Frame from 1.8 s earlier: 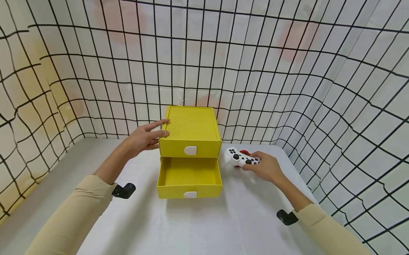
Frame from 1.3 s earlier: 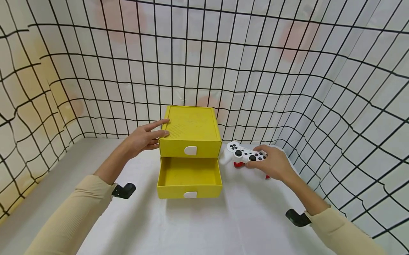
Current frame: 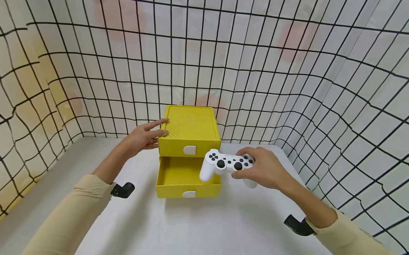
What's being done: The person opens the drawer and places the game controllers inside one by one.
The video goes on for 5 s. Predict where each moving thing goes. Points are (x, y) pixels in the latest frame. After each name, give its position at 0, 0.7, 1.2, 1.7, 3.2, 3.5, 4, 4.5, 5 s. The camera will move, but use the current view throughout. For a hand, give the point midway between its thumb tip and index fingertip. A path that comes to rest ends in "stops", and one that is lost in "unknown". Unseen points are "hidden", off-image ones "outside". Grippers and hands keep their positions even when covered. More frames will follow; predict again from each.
white game controller: (229, 164) (211, 165) (203, 166) (194, 167) (187, 172) (187, 172) (190, 173) stops
right hand: (237, 166) (222, 166) (213, 166) (204, 166) (196, 171) (196, 174) stops

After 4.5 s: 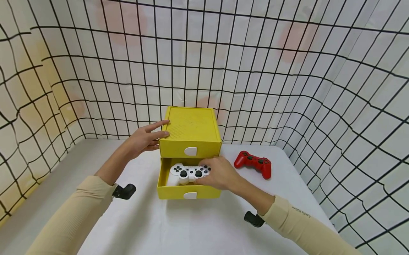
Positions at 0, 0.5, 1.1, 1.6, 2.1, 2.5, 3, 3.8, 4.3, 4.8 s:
yellow drawer with white tab: (190, 192) (190, 192) (189, 192) (190, 188) (190, 181) (189, 171) (189, 166) stops
right hand: (200, 177) (200, 175) (206, 178) (212, 172) (211, 164) (211, 157) (211, 154) (215, 155) (218, 169) (201, 181)

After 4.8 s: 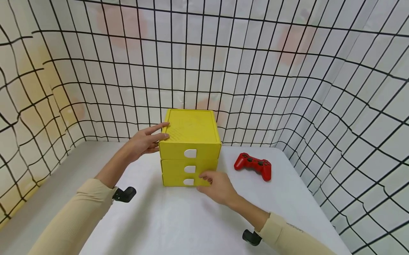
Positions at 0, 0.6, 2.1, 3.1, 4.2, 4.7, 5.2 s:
yellow drawer with white tab: (188, 181) (188, 181) (188, 180) (188, 196) (189, 216) stops
right hand: (201, 182) (194, 182) (195, 180) (195, 197) (197, 218) (198, 216) (213, 185)

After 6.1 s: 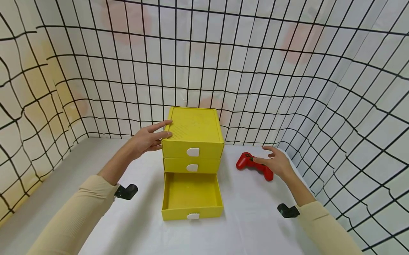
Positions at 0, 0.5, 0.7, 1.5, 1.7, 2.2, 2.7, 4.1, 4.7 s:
red game controller: (256, 163) (256, 163) (256, 163) (255, 163) (254, 163) (252, 165) (252, 164) (222, 179) (203, 183)
right hand: (260, 153) (263, 156) (264, 159) (264, 162) (262, 163) (260, 167) (260, 167) (230, 180) (211, 184)

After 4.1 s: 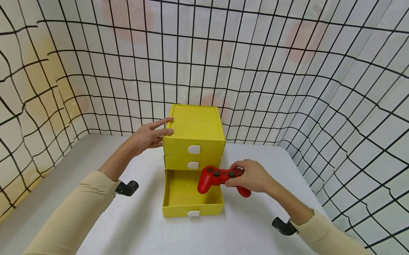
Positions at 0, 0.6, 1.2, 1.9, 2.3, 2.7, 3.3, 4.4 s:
red game controller: (224, 177) (205, 180) (194, 182) (192, 184) (192, 187) (192, 187) (196, 183) (196, 183)
right hand: (231, 178) (213, 182) (202, 184) (198, 187) (199, 188) (199, 188) (205, 184) (218, 197)

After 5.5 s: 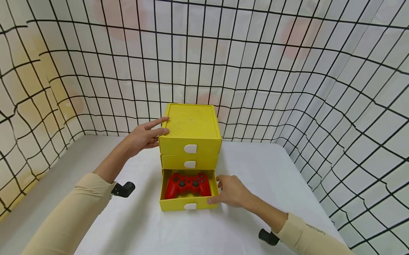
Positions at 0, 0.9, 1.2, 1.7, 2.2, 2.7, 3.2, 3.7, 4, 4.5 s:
yellow drawer with white tab: (190, 204) (189, 195) (189, 194) (189, 185) (188, 181) (189, 179) (188, 176) stops
right hand: (214, 191) (213, 183) (214, 183) (213, 174) (213, 170) (213, 170) (212, 167) stops

